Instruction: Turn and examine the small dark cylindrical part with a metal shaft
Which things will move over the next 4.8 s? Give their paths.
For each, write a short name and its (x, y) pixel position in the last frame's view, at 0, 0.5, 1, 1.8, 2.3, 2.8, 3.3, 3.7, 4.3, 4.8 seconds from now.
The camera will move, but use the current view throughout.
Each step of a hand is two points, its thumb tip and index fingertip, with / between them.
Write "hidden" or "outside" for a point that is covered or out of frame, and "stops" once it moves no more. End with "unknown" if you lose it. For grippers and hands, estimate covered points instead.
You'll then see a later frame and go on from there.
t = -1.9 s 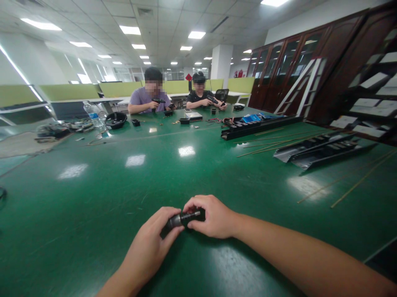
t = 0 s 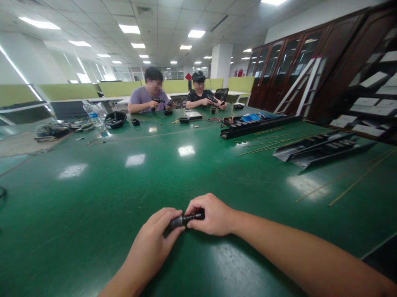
dark cylindrical part with metal shaft: (178, 221) (178, 222) (177, 221) (177, 222) (176, 221) (176, 220) (174, 220) (174, 219) (171, 218) (170, 217)
left hand: (180, 227)/(183, 216) (181, 227)/(183, 217) (180, 227)/(183, 216) (179, 227)/(183, 215) (178, 227)/(181, 215) (176, 226)/(179, 213) (175, 225)/(178, 213) (175, 225)/(178, 213) (173, 224)/(176, 212) (173, 222)/(175, 210)
right hand: (190, 226)/(186, 221) (190, 225)/(187, 220) (189, 226)/(187, 220) (189, 226)/(188, 220) (190, 224)/(189, 219) (190, 223)/(189, 218) (189, 222)/(189, 217) (190, 222)/(190, 217) (191, 219)/(191, 215) (191, 218)/(190, 214)

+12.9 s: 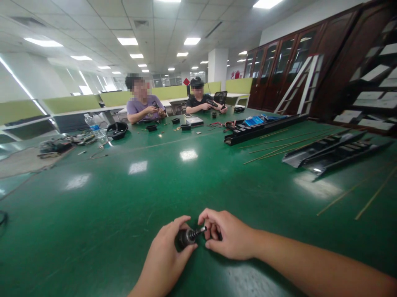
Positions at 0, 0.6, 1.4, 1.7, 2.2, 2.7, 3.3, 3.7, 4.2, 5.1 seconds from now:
left hand: (189, 244)/(191, 222) (194, 240)/(196, 228) (196, 241)/(198, 228) (196, 244)/(198, 230) (197, 244)/(201, 230) (197, 243)/(200, 228) (196, 245)/(199, 230) (195, 243)/(198, 229) (192, 245)/(196, 231) (189, 244)/(193, 230)
right hand: (210, 248)/(199, 229) (209, 241)/(199, 228) (205, 240)/(199, 233) (204, 243)/(200, 236) (206, 243)/(204, 237) (205, 241)/(204, 237) (205, 243)/(205, 236) stops

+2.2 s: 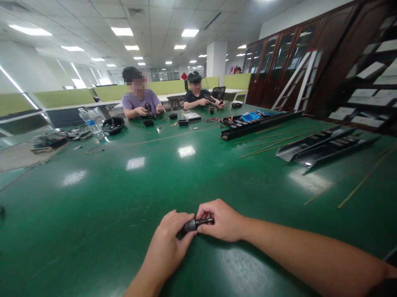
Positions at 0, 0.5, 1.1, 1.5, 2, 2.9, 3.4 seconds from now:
dark cylindrical part with metal shaft: (191, 225) (190, 225) (188, 225) (187, 225) (186, 227) (182, 227) (178, 226)
left hand: (192, 232)/(196, 219) (192, 231)/(195, 218) (191, 232)/(194, 219) (190, 231)/(193, 219) (188, 233)/(192, 220) (185, 232)/(189, 220) (182, 232)/(185, 219)

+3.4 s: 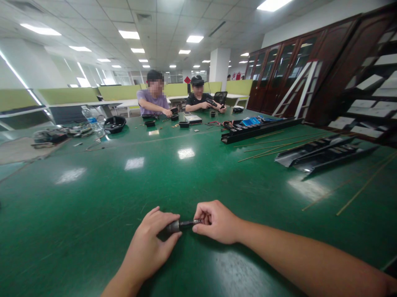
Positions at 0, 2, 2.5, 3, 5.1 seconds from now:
right hand: (195, 232)/(198, 225) (195, 236)/(197, 229) (195, 237)/(198, 229) (192, 232)/(196, 230) (194, 236)/(196, 235)

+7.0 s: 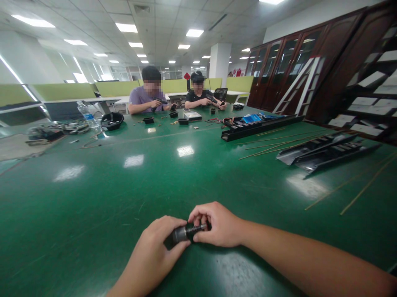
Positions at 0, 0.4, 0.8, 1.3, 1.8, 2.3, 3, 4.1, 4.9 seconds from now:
right hand: (196, 243)/(190, 226) (196, 245)/(191, 232) (194, 241)/(192, 233) (195, 238)/(194, 233) stops

